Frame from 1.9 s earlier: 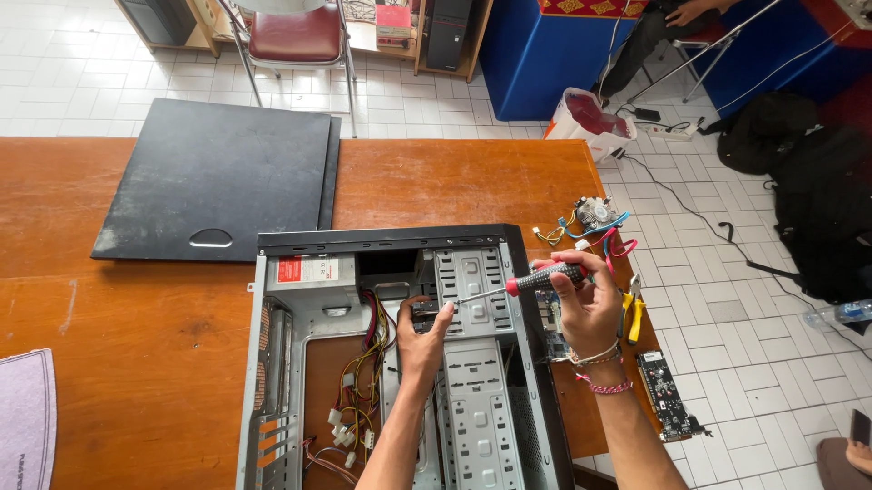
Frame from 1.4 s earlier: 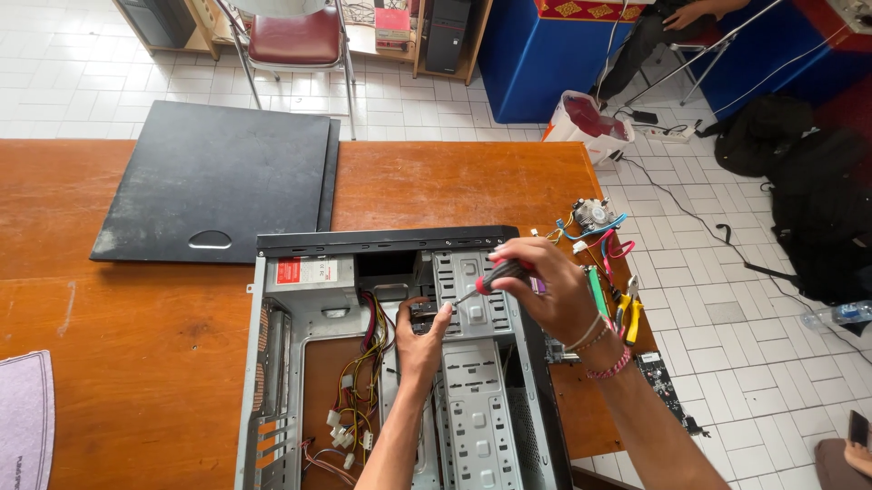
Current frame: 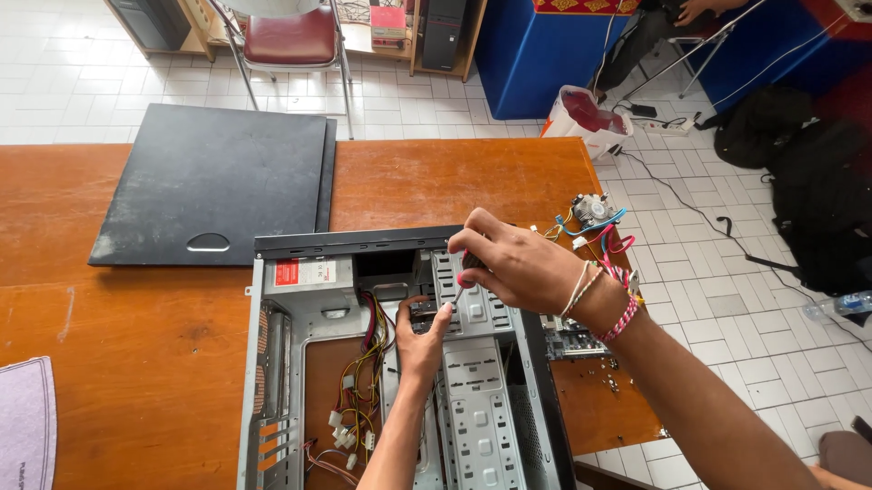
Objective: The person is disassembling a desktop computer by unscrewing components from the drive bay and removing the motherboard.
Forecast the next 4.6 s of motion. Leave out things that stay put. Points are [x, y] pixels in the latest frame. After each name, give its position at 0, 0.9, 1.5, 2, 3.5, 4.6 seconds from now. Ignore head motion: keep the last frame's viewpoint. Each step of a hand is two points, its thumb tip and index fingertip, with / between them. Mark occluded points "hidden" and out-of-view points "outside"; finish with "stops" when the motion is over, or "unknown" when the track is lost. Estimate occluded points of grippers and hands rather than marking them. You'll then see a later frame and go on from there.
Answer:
right hand: [462, 274]/[457, 250] [480, 282]/[470, 252] [462, 268]/[494, 251] [480, 281]/[470, 234] [472, 284]/[465, 251] [462, 279]/[470, 244]

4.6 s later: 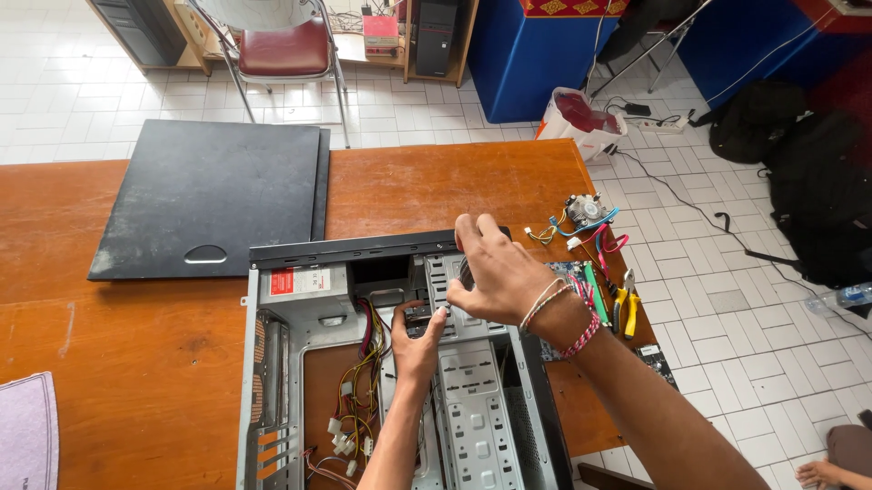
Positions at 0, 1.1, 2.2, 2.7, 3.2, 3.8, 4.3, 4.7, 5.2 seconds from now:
right hand: [452, 283]/[459, 248] [450, 271]/[475, 254] [464, 279]/[470, 250] [467, 289]/[470, 243] [465, 281]/[465, 242] [461, 276]/[484, 246] stops

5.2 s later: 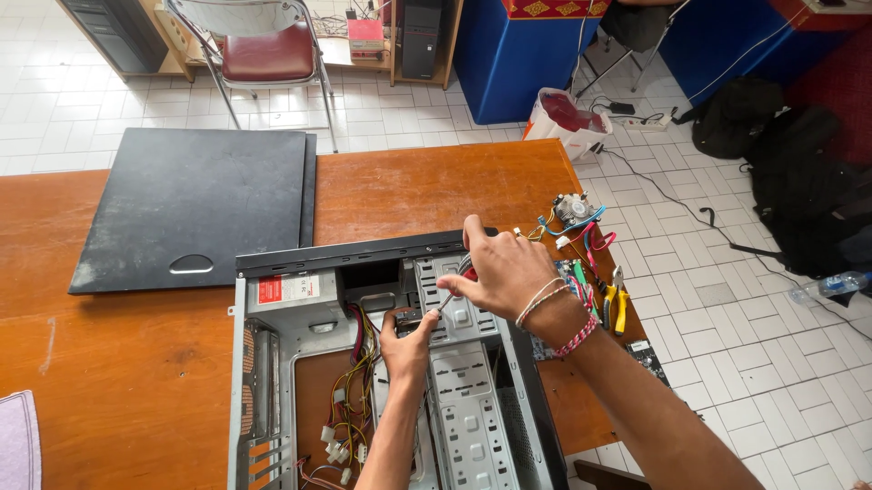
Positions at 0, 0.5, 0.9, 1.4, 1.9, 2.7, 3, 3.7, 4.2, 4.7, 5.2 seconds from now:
right hand: [445, 281]/[474, 250] [460, 286]/[473, 255] [443, 278]/[482, 251] [458, 288]/[476, 253] [448, 282]/[475, 253] [463, 293]/[465, 267] [449, 283]/[476, 258] [451, 291]/[466, 267] [436, 281]/[478, 257] [450, 284]/[458, 259] [458, 286]/[463, 247]

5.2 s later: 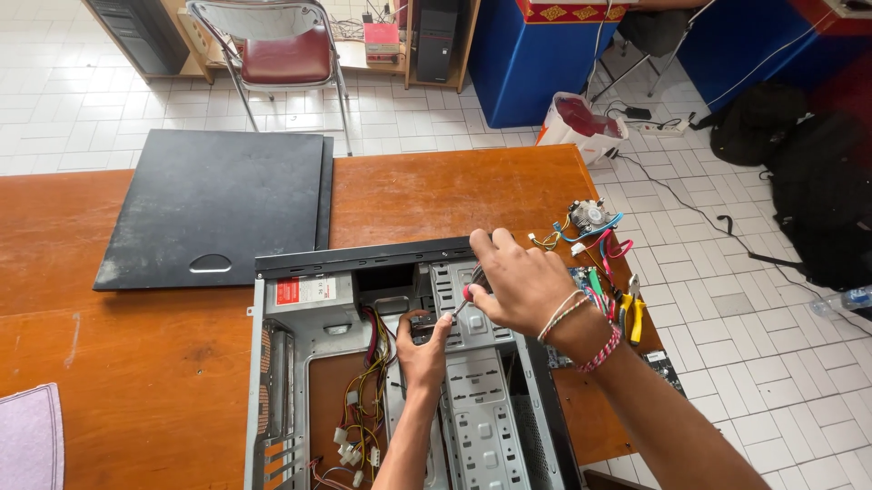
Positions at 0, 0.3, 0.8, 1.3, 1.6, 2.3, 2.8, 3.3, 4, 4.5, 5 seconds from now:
right hand: [475, 292]/[481, 253] [467, 290]/[487, 266] [485, 304]/[483, 267] [483, 292]/[486, 264] [471, 288]/[498, 268] [484, 295]/[480, 263] [473, 286]/[492, 265] [482, 299]/[473, 262] [484, 296]/[481, 255] [456, 286]/[486, 268] [468, 294]/[480, 276]

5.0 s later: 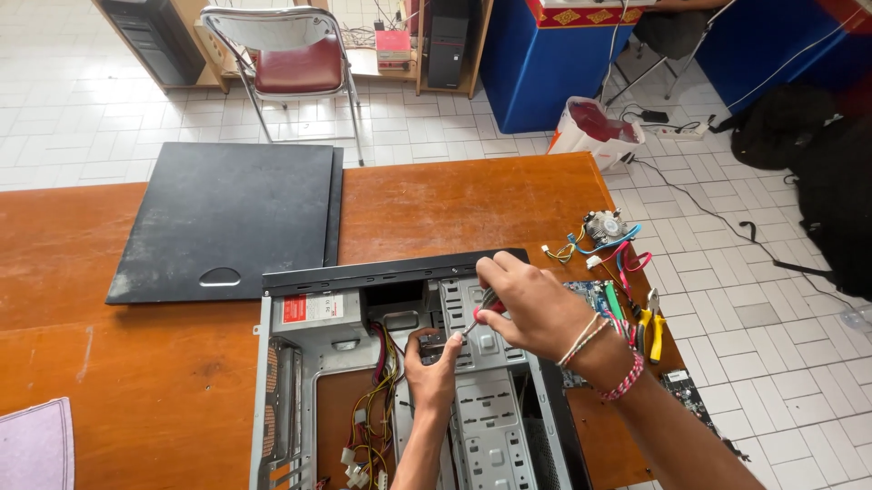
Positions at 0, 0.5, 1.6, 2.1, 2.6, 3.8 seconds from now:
red and black screwdriver: [484, 309] [481, 312] [483, 309] [483, 318] [486, 319] [574, 455]
left hand: [457, 333]/[441, 333] [458, 336]/[437, 331] [437, 333]/[424, 334] [437, 334]/[424, 337] [435, 332]/[418, 339] [421, 346]/[416, 340]
right hand: [476, 316]/[488, 297] [475, 312]/[484, 286] [482, 322]/[487, 288] [493, 332]/[490, 302] [488, 328]/[500, 313] [576, 462]/[566, 445]

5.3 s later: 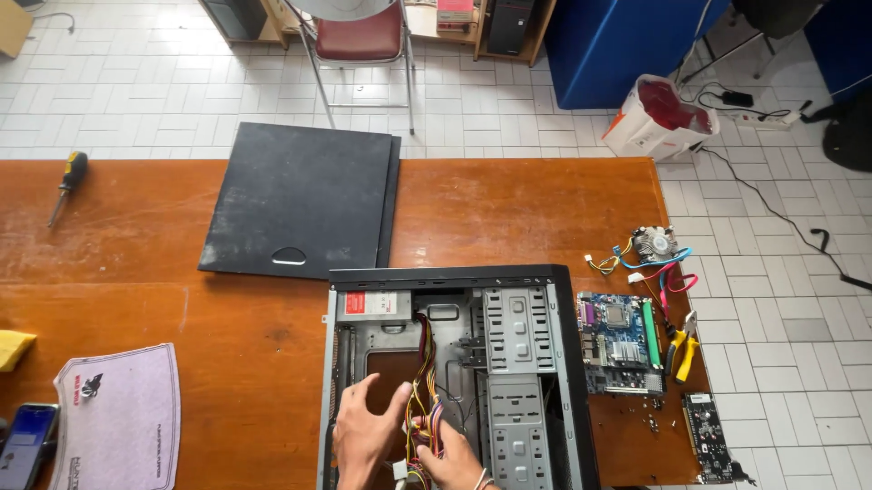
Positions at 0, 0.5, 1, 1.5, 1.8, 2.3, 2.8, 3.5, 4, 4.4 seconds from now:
bundle of multicolored power supply cables: [421, 408] [410, 403] [403, 365] [435, 326] [443, 331] [465, 330] [457, 330] [461, 325] [461, 317] [455, 317]
left hand: [405, 384]/[377, 375] [413, 420]/[427, 408] [409, 377]/[395, 351] [434, 348]/[439, 338] [445, 351]/[449, 312] [450, 340]/[447, 340] [458, 340]/[460, 335] [448, 317]/[457, 327] [477, 315]/[476, 303] [476, 328]/[477, 329]
right hand: [421, 447]/[414, 424] [436, 463]/[438, 428] [421, 350]/[413, 349] [438, 333]/[445, 325] [444, 351]/[457, 325] [496, 327]/[495, 319] [475, 333]/[481, 313] [486, 333]/[481, 316] [483, 330]/[490, 308] [490, 330]/[500, 310]

